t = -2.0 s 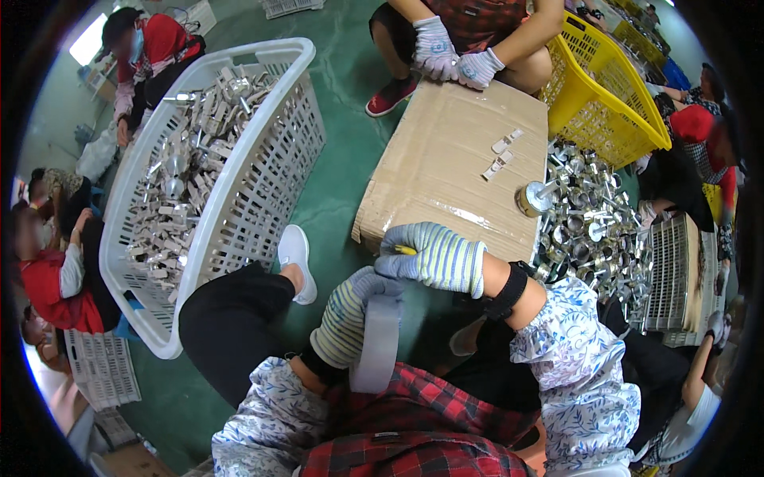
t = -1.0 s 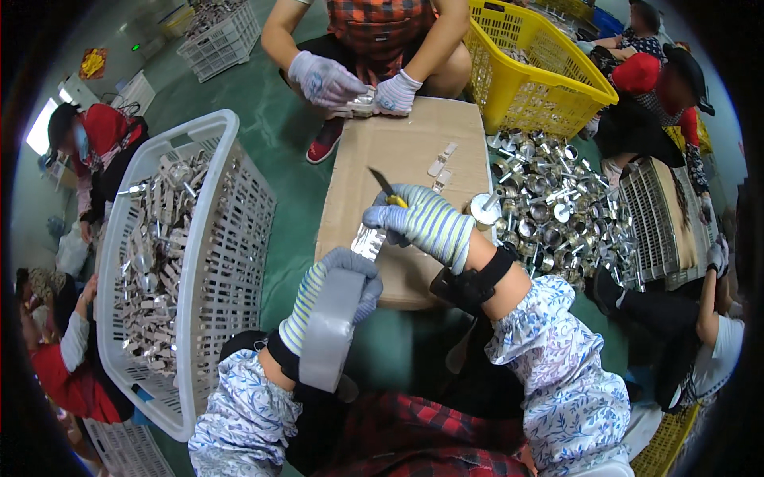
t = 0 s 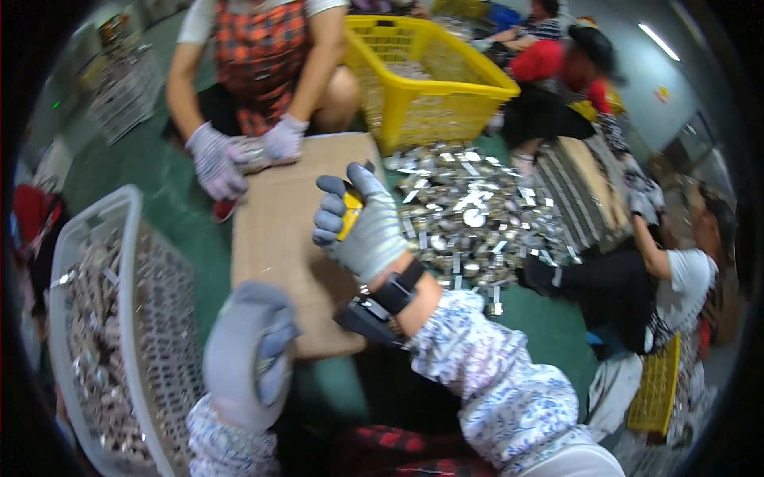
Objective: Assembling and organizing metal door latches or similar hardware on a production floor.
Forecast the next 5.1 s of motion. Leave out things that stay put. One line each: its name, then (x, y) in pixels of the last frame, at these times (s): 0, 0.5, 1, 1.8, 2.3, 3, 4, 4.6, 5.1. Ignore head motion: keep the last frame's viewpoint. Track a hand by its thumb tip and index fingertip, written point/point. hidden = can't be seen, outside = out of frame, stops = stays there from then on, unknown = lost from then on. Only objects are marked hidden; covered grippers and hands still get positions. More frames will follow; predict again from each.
roll of clear tape: (247, 360) (217, 286) (233, 268) (242, 267) stops
left hand: (277, 324)/(281, 325) (228, 246)/(228, 238) (238, 234)/(240, 234) (247, 237)/(251, 235) (248, 237)/(250, 232) stops
right hand: (349, 170)/(320, 186) (262, 315)/(267, 314) (323, 356)/(317, 348) (303, 356)/(298, 349) (287, 349)/(283, 344) (289, 349)/(283, 343) unknown

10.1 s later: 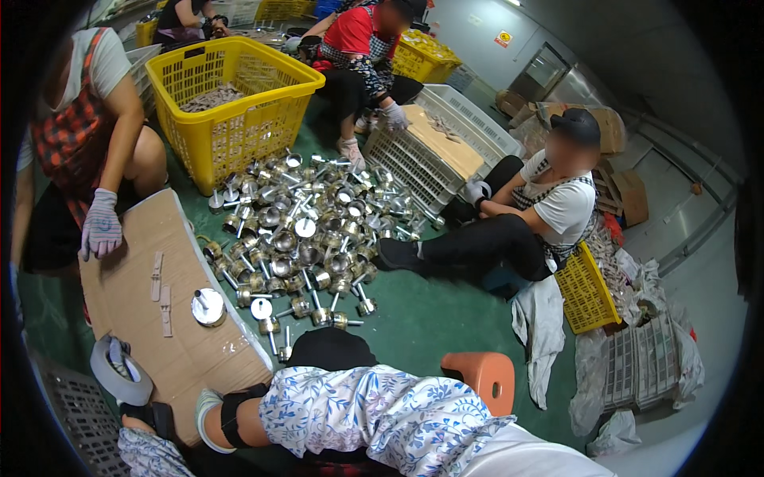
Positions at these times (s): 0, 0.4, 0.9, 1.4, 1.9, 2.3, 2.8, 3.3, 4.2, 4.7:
roll of clear tape: (121, 371) (124, 363) (121, 369) (94, 360) (120, 434) outside outside outside stops
left hand: (113, 341)/(115, 335) (116, 332)/(117, 327) (111, 339)/(116, 340) (94, 339)/(84, 327) (120, 408)/(111, 395) (161, 455)/(160, 453) (182, 458)/(178, 452) (185, 458)/(181, 451) (185, 457)/(183, 451) (185, 458)/(190, 452)
right hand: (215, 434)/(206, 426) (214, 426)/(206, 418) (223, 436)/(210, 425) (218, 431)/(217, 423) (214, 416)/(210, 410) (254, 409)/(251, 399) stops

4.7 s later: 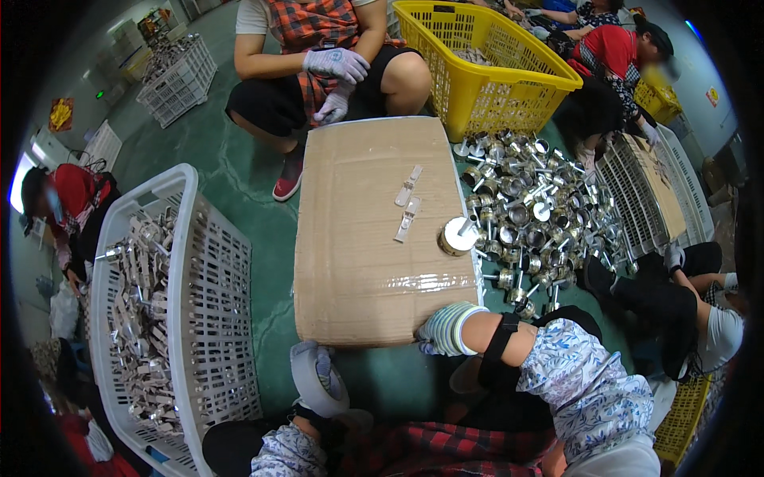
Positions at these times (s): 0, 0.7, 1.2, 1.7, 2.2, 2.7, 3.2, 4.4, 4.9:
roll of clear tape: (319, 379) (319, 380) (318, 383) (313, 375) (316, 357) (311, 366) (305, 367) (311, 382) (309, 382)
left hand: (324, 353)/(331, 349) (332, 353)/(334, 354) (328, 354)/(325, 347) (315, 359)/(316, 348) (323, 358)/(320, 351) (317, 360)/(317, 347) (313, 359)/(312, 346) (311, 351)/(313, 342) (304, 351)/(305, 342)
right hand: (429, 345)/(430, 339) (428, 345)/(431, 339) (430, 346)/(433, 340) (417, 347)/(419, 341) (415, 341)/(417, 334) (438, 322)/(431, 312) (436, 324)/(431, 314) (452, 280)/(457, 273) (455, 301)/(452, 292)

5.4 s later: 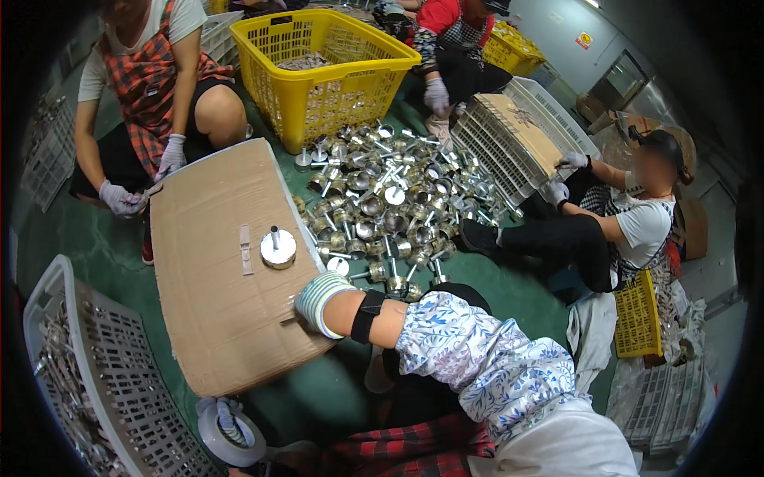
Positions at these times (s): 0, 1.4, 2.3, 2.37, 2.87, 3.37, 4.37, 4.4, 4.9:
left hand: (217, 406)/(212, 399) (232, 415)/(219, 398) (235, 413)/(222, 398) (235, 413)/(222, 398) (224, 409)/(218, 398) (224, 407)/(217, 397) (234, 412)/(225, 399) stops

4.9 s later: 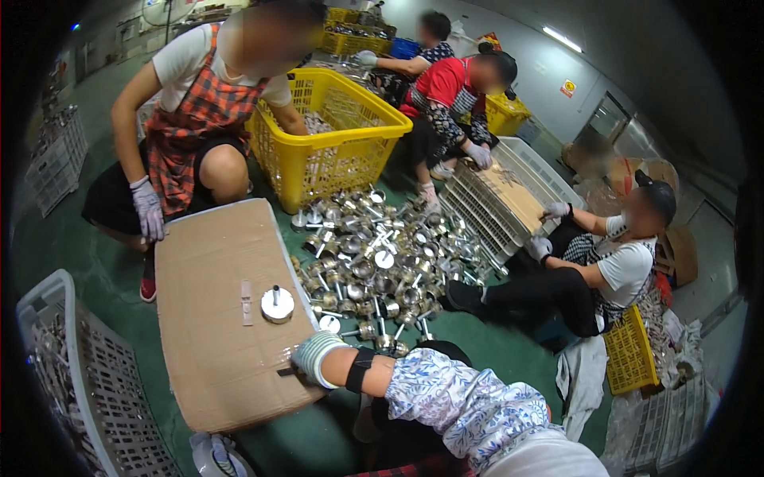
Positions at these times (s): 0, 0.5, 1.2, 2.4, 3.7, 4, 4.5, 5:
roll of clear tape: (221, 459) (220, 459) (218, 442) (214, 443) (225, 468) (224, 468) (227, 462) (224, 452)
yellow utility knife: (290, 371) (287, 367) hidden hidden (316, 334) (328, 322) (334, 320) hidden
left hand: (230, 448)/(223, 437) (229, 448)/(224, 440) (230, 449)/(221, 433) (221, 447)/(217, 435) (218, 441)/(211, 434) (218, 440)/(214, 434) (223, 434)/(223, 430) (230, 448)/(223, 434)
right hand: (314, 371)/(308, 363) (309, 366)/(306, 361) (314, 356)/(309, 349) (309, 354)/(303, 347) (327, 330)/(323, 323) (339, 321)/(335, 312) (339, 321)/(340, 313) (336, 332)/(332, 326)

